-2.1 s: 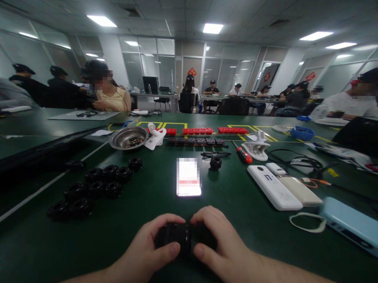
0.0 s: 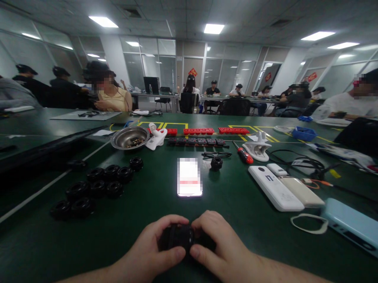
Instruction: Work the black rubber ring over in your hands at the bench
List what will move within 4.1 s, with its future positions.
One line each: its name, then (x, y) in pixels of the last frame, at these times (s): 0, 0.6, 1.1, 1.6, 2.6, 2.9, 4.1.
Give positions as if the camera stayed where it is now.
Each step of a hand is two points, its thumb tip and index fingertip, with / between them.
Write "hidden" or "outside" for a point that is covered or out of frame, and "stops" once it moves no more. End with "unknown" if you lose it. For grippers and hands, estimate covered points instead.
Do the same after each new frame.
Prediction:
left hand: (185, 250)/(188, 223) (184, 250)/(187, 225) (182, 247)/(186, 230) (181, 245)/(187, 231) (185, 253)/(188, 225) (181, 246)/(189, 230) (182, 245)/(188, 226)
right hand: (189, 249)/(192, 239) (189, 253)/(193, 235) (187, 267)/(189, 233) (186, 273)/(187, 234) (189, 244)/(195, 242) (186, 269)/(188, 236) (187, 258)/(193, 240)

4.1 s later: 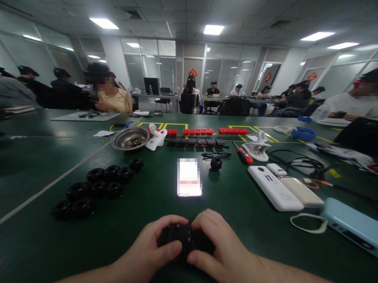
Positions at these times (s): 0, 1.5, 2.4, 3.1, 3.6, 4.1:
right hand: (186, 257)/(192, 239) (185, 268)/(187, 235) (187, 261)/(186, 232) (187, 263)/(186, 230) (185, 266)/(185, 231) (187, 259)/(192, 239)

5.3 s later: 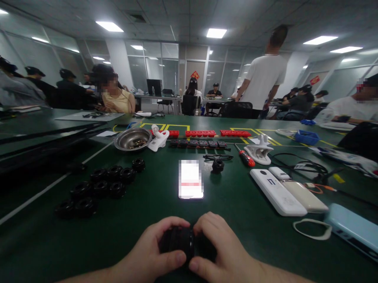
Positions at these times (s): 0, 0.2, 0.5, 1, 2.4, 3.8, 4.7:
black rubber toy tire: (183, 242) (183, 242) (183, 244) (182, 241) (181, 240) (184, 240) (242, 192)
left hand: (185, 258)/(189, 229) (183, 248)/(188, 226) (185, 254)/(189, 229) (182, 243)/(188, 230) (182, 241)/(187, 228) (185, 261)/(192, 225) outside/(194, 238)
right hand: (187, 263)/(195, 243) (186, 270)/(191, 239) (188, 271)/(191, 236) (188, 265)/(188, 234) (188, 259)/(187, 235) (193, 257)/(189, 232) (236, 197)/(235, 188)

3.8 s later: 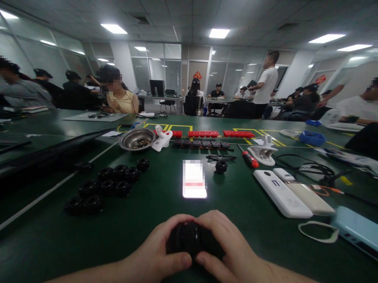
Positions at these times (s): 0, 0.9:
black rubber toy tire: (189, 238) (246, 192)
left hand: (190, 258)/(197, 223) outside/(198, 236)
right hand: (198, 255)/(194, 230) (240, 197)/(239, 188)

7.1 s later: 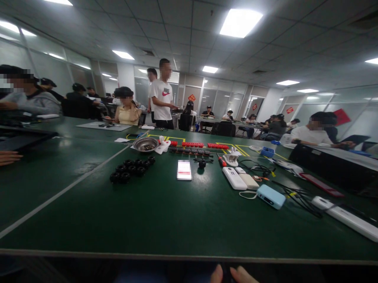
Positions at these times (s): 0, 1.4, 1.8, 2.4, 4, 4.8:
black rubber toy tire: hidden (215, 175) (211, 163) (211, 166) (211, 162) (211, 162)
black rubber toy tire: (151, 160) (151, 160) (151, 160) (151, 160) hidden (188, 195)

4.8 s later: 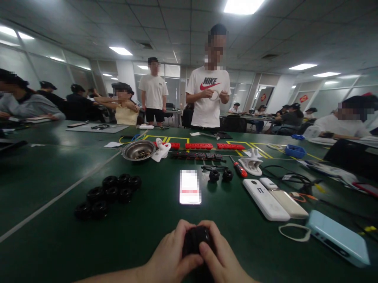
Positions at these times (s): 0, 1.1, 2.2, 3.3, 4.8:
black rubber toy tire: (197, 241) (189, 241) (194, 238) (195, 236) (192, 233)
left hand: (203, 254)/(196, 237) (183, 219)/(187, 236) (194, 233)/(186, 241) (190, 220)/(191, 228) (183, 213)/(190, 227)
right hand: (200, 244)/(197, 232) (193, 263)/(186, 229) (193, 243)/(196, 242) (195, 242)/(193, 220) (227, 169)/(229, 165)

